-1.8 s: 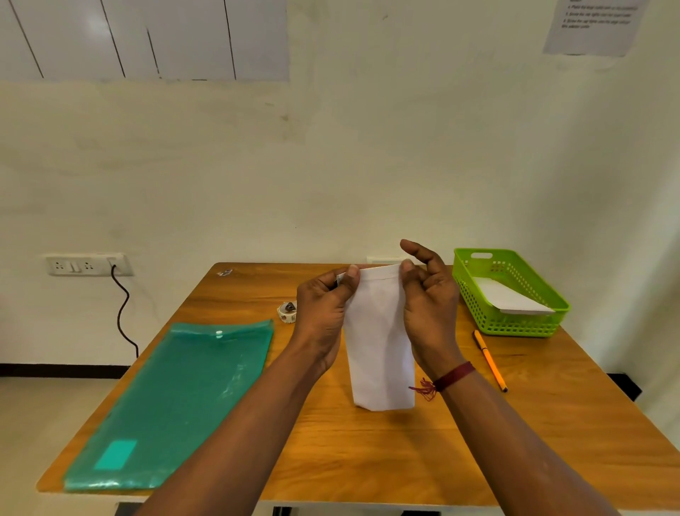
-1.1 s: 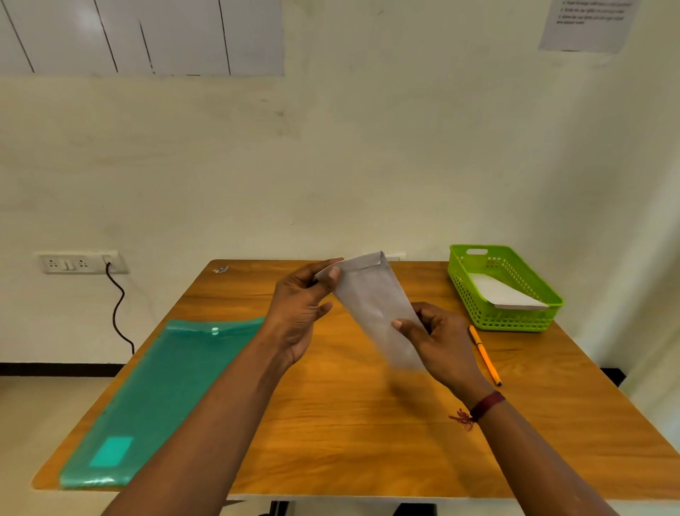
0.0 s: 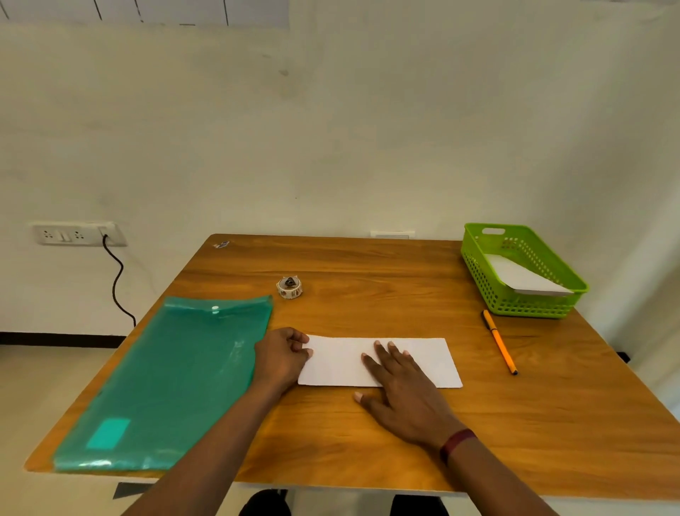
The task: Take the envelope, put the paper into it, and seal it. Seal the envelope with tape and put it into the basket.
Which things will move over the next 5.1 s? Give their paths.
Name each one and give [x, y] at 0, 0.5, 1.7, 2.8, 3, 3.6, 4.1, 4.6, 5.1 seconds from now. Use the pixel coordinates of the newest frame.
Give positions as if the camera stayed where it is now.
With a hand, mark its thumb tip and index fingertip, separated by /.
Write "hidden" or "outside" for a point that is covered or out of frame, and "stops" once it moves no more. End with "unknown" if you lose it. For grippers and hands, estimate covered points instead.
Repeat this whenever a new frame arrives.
roll of printed stamp tape: [289, 287] [289, 287] [289, 287] [309, 288] [347, 302] [374, 336] [383, 345] [377, 357] [386, 354]
small pink stamp sticker: hidden hidden hidden hidden hidden hidden [387, 333] [380, 348] [394, 353]
left hand: [311, 348]/[307, 339] [357, 351]/[354, 322] [355, 354]/[340, 324] [310, 297]/[308, 288] [349, 311]/[343, 301] [378, 352]/[375, 339] [383, 364]/[384, 351] [383, 348]/[389, 358] [397, 362]/[397, 358]
right hand: [359, 391]/[364, 348] [364, 357]/[369, 331] [394, 352]/[406, 334] [399, 348]/[406, 346] [398, 352]/[404, 348] [404, 346]/[403, 345] [398, 352]/[404, 341] [391, 364]/[398, 341] [398, 355]/[396, 344]

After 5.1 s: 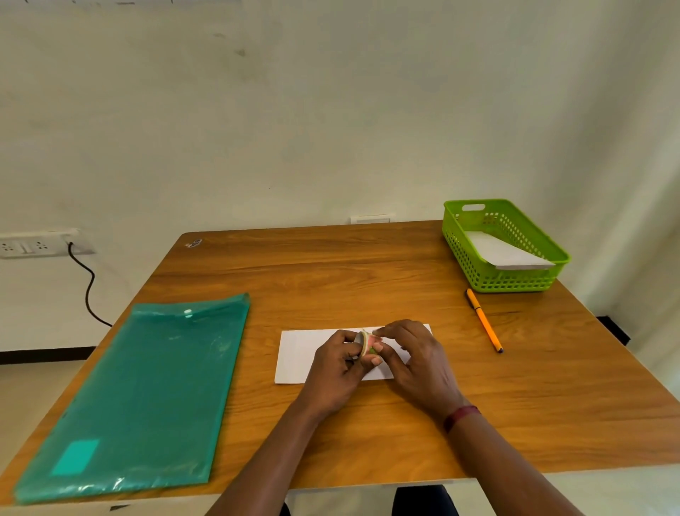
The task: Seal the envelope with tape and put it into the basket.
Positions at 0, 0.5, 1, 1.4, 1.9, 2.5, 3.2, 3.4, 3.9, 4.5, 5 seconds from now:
roll of printed stamp tape: [367, 345] [366, 343] [361, 338] [305, 297] [272, 284] stops
small pink stamp sticker: [375, 343] [379, 342] [385, 332] [376, 340] [381, 340] [379, 344] [438, 330] [426, 333] [421, 337] stops
left hand: [378, 352]/[379, 348] [373, 352]/[375, 354] [369, 344]/[369, 346] [315, 295]/[309, 304] [273, 292]/[272, 277] [323, 310]/[317, 286] [417, 346]/[412, 323] [419, 348]/[410, 325] [418, 349]/[413, 324] stops
right hand: [379, 344]/[377, 333] [384, 344]/[385, 339] [394, 332]/[392, 328] [388, 338]/[387, 334] [391, 351]/[388, 332] [390, 352]/[385, 333] [450, 325]/[441, 325] [438, 323]/[428, 321] [426, 330]/[420, 323] stops

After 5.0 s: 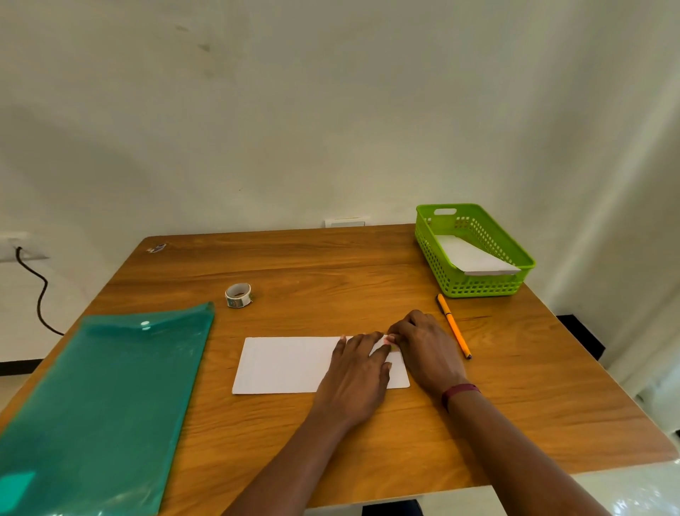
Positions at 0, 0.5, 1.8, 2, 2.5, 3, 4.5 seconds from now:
white envelope: [321, 364] [321, 364] [321, 364] [321, 364] [321, 364] [321, 364] [401, 280]
small pink stamp sticker: [391, 344] [391, 344] [391, 343] [391, 343] [391, 343] [391, 343] [383, 207]
left hand: [388, 360]/[387, 336] [388, 359]/[389, 339] [387, 359]/[389, 344] [387, 358]/[389, 343] [354, 345]/[355, 329] [289, 341]/[275, 328] [379, 291]/[378, 297]
right hand: [396, 337]/[391, 329] [403, 350]/[392, 338] [404, 352]/[395, 353] [404, 352]/[394, 353] [408, 350]/[403, 345] [330, 396]/[327, 381] [419, 328]/[417, 323]

